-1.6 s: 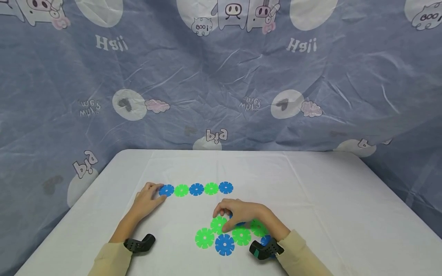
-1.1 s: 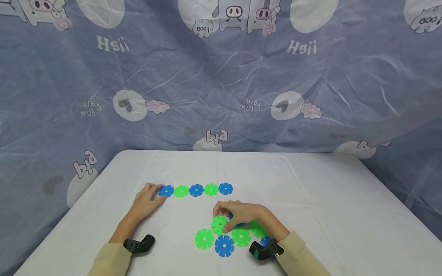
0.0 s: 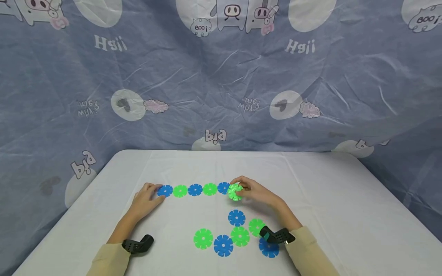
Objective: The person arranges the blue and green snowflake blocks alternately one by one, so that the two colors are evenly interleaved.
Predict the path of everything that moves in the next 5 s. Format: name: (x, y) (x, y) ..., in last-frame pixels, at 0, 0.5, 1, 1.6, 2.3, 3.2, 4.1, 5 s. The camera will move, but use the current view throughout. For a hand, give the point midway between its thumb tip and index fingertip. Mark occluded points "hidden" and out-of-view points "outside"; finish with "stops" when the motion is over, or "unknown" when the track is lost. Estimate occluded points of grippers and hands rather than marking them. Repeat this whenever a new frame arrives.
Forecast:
green snowflake block: (235, 192) (243, 185) (245, 184) (243, 184) (243, 184) (240, 187) stops
right hand: (237, 189) (247, 182) (249, 183) (248, 182) (247, 184) (244, 187) (244, 185) (238, 212)

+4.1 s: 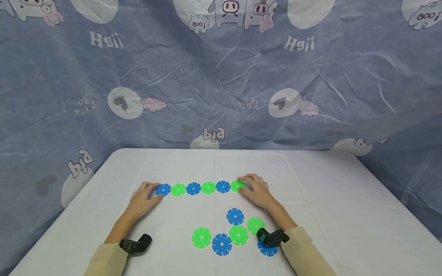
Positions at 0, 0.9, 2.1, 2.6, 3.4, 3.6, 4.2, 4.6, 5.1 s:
blue snowflake block: (235, 217) (235, 217) (236, 215) (240, 210) (255, 186) stops
right hand: (243, 184) (237, 211) (239, 215) (242, 206) (258, 180) (258, 180) (259, 181) (258, 184) (257, 185)

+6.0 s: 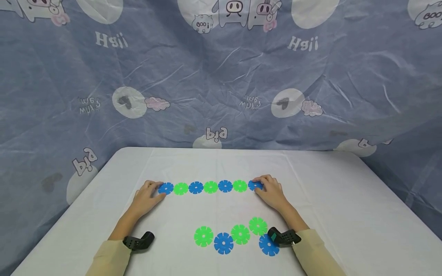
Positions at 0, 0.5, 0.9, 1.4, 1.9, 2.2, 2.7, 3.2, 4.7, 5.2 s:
green snowflake block: (204, 236) (204, 236) (204, 236) (204, 236) (204, 236) (204, 236) (204, 236) (203, 237) (223, 206) (267, 180)
right hand: (259, 185) (258, 185) (258, 185) (250, 179) (219, 212) (209, 231) (207, 233) (206, 234) (228, 204) (272, 177)

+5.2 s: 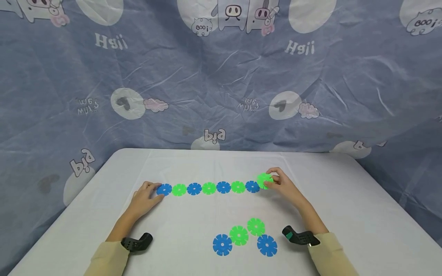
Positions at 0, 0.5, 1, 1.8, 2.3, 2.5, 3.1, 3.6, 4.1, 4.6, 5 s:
right hand: (270, 178) (276, 183) (275, 186) (273, 186) (273, 186) (272, 186) (272, 181) (244, 193) (224, 241) (224, 246) (224, 243)

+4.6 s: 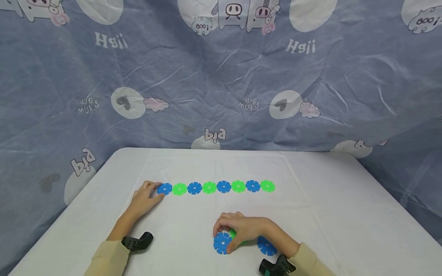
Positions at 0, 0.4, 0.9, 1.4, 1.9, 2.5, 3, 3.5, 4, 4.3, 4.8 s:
blue snowflake block: (223, 243) (223, 243) (246, 206) (276, 188) (282, 183) stops
right hand: (224, 246) (224, 242) (246, 204) (277, 184) (286, 179) (289, 182) (288, 183) (288, 181) (270, 182) (259, 209) (260, 226)

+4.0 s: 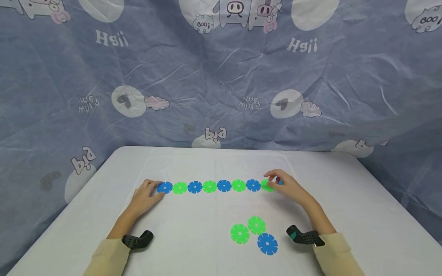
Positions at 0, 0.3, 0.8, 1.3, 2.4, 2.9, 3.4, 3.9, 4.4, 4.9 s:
green snowflake block: (257, 225) (257, 225) (257, 225) (257, 224) (254, 222) (266, 205) (294, 184) (300, 184) stops
right hand: (271, 181) (259, 209) (260, 225) (262, 226) (259, 222) (271, 202) (300, 181) (308, 181) (308, 186) (306, 188)

